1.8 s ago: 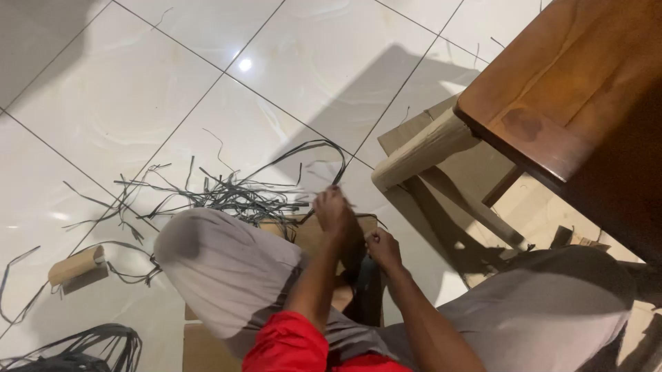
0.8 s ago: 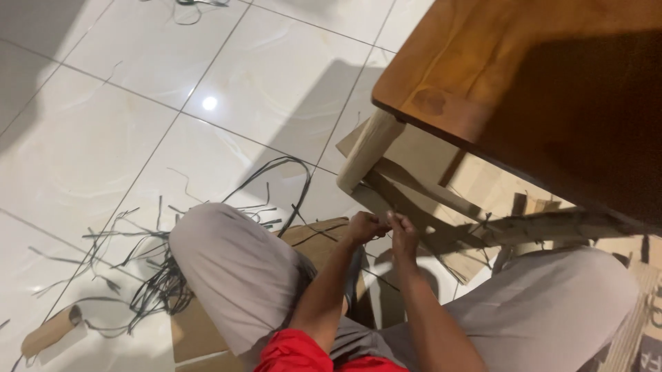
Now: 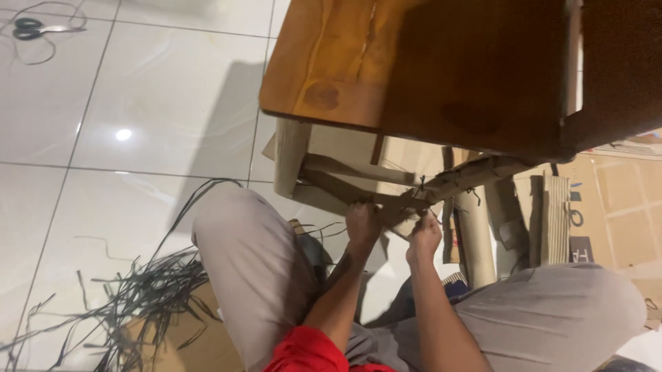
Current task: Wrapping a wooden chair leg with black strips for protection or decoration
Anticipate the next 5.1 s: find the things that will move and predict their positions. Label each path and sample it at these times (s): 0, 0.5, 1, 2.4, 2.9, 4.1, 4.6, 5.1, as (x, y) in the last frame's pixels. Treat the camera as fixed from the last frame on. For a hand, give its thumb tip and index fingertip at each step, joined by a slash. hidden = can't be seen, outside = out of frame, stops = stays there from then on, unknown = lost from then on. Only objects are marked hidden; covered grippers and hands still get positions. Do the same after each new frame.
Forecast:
black plastic tying strip: (395, 229) (402, 206) (409, 182) (407, 188) (404, 186) (408, 188) stops
left hand: (377, 207)/(374, 212) (410, 178)/(404, 174) (407, 178)/(403, 175) (410, 160)/(409, 160) (408, 162)/(406, 168) (408, 180)/(410, 179) (411, 177)/(413, 180) (408, 177)/(405, 179)
right hand: (429, 214)/(424, 218) (408, 214)/(401, 209) (404, 180)/(405, 193) (406, 190)/(414, 193) (405, 194)/(398, 191) (413, 185)/(414, 187) (430, 194)/(423, 189) (415, 193)/(415, 181)

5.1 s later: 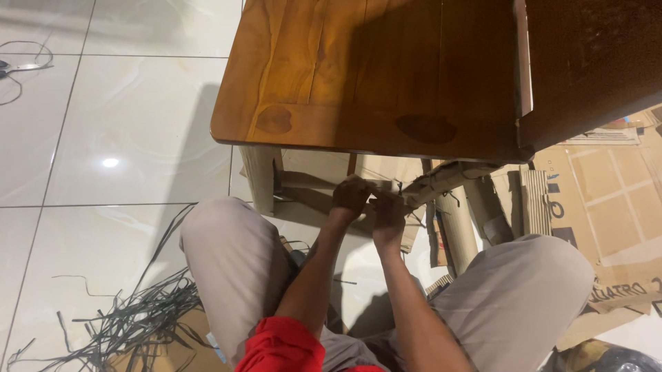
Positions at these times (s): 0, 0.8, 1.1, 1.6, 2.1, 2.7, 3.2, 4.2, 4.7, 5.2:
black plastic tying strip: (372, 195) (369, 194) (371, 195) (371, 183) (365, 181) (365, 182) (368, 189) (361, 181) stops
left hand: (372, 188)/(370, 189) (374, 194)/(375, 195) (371, 196)/(374, 191) (368, 189)/(369, 177) (359, 176)/(358, 166) (358, 178)/(360, 179) (358, 161)/(357, 166) (354, 169)/(356, 169) (358, 174)/(360, 168) (362, 179)/(365, 178)
right hand: (377, 205)/(375, 193) (370, 197)/(369, 196) (373, 201)/(373, 197) (373, 189)/(379, 191) (377, 189)/(378, 188) (375, 189)/(375, 191) (368, 200)/(372, 204) (374, 194)/(369, 191) (365, 191)/(360, 188) (367, 183)/(367, 189)

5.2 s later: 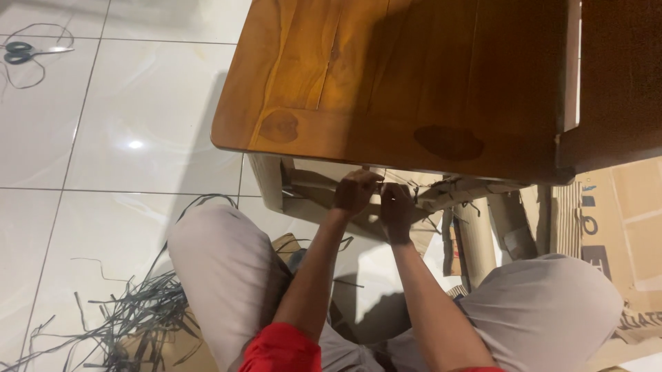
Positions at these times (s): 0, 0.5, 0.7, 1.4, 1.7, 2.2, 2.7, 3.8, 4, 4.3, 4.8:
right hand: (382, 186)/(382, 193) (385, 188)/(381, 189) (385, 190)/(382, 190) (384, 187)/(383, 189) (385, 187)/(384, 185) (382, 190)/(377, 190) (380, 188)/(383, 193) (379, 188)/(382, 193) (379, 188)/(384, 197) (377, 204)/(378, 202) (379, 198)/(375, 205)

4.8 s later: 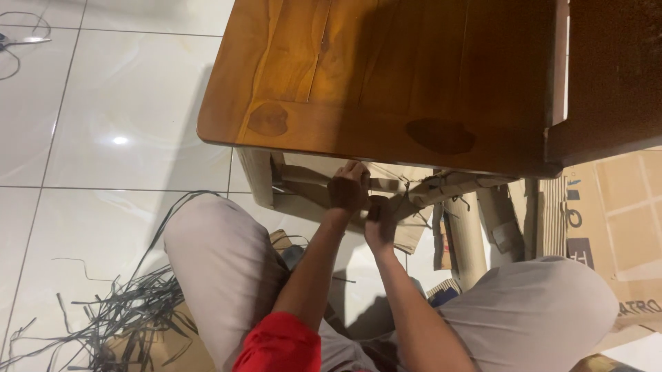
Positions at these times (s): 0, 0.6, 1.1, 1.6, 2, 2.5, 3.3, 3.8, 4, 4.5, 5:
black plastic tying strip: (369, 190) (370, 192) (374, 207) stops
black plastic tying strip: hidden hidden (326, 245) (313, 255) (325, 232) (328, 230) (341, 222) (328, 225) (330, 219) (333, 205) (327, 188)
left hand: (366, 177)/(364, 177) (367, 181)/(367, 182) (314, 214)/(314, 219) (295, 239)/(296, 232) (311, 242)/(313, 245) (311, 230)/(313, 234) (322, 205)/(325, 188) (329, 194)/(324, 181) (327, 189)/(328, 182) stops
right hand: (373, 196)/(369, 203) (363, 223)/(360, 237) (342, 245)/(341, 238) (325, 259)/(322, 257) (347, 229)/(355, 228) (348, 233)/(352, 230) (348, 231)/(344, 230) (330, 197)/(340, 202) (338, 199)/(335, 200) (331, 205)/(325, 209) (320, 204)/(326, 199)

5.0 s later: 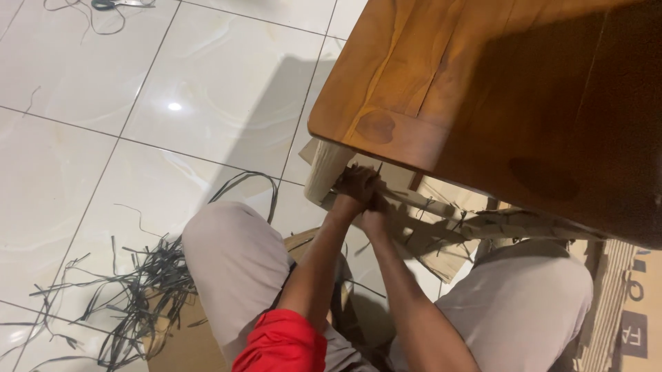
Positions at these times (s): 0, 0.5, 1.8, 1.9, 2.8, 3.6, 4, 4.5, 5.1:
black plastic tying strip: (378, 180) (379, 174) (375, 174) (373, 176) (369, 196) (367, 194) (372, 191) (376, 196) (377, 191)
left hand: (378, 180)/(377, 177) (378, 175)/(374, 177) (378, 174)/(370, 174) (377, 170)/(366, 175) (366, 189)/(372, 180) (367, 200)/(360, 199) (361, 207)/(359, 206) (370, 208)/(368, 204) (375, 184)/(369, 184)
right hand: (369, 194)/(374, 190) (382, 174)/(389, 178) (377, 192)/(373, 197) (380, 193)/(379, 193) (366, 204)/(363, 206) (367, 223)/(364, 230) (391, 190)/(390, 191) (378, 190)/(380, 192) (384, 188)/(382, 185)

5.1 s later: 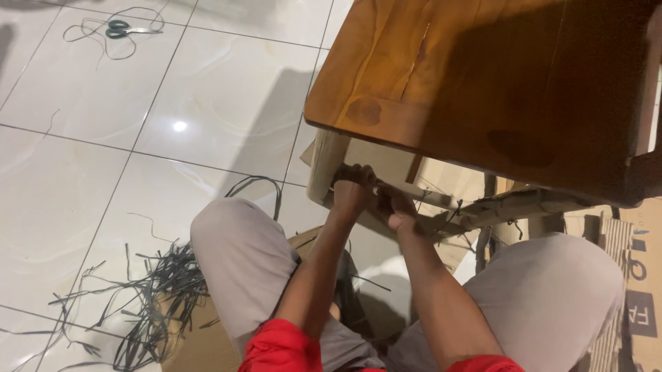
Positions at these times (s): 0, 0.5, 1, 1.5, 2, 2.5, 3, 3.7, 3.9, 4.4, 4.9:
black plastic tying strip: (375, 188) (374, 181) (375, 179) (376, 174) (380, 172) (376, 179) (373, 179) (372, 176) stops
left hand: (373, 180)/(367, 181) (376, 172)/(373, 173) (372, 174)/(370, 178) (373, 171)/(370, 176) (374, 169)/(366, 176) (374, 169)/(367, 176) (373, 170)/(371, 174) (371, 166)/(366, 172) (367, 162)/(364, 168) (362, 150)/(362, 160) (369, 163)/(366, 170)
right hand: (382, 185)/(381, 183) (375, 179)/(375, 180) (376, 175)/(378, 184) (379, 176)/(379, 180) (380, 175)/(386, 175) (377, 172)/(373, 179) (376, 174)/(373, 180) (374, 172)/(374, 176) (372, 176)/(376, 184) (372, 180)/(369, 183) (380, 175)/(379, 176)

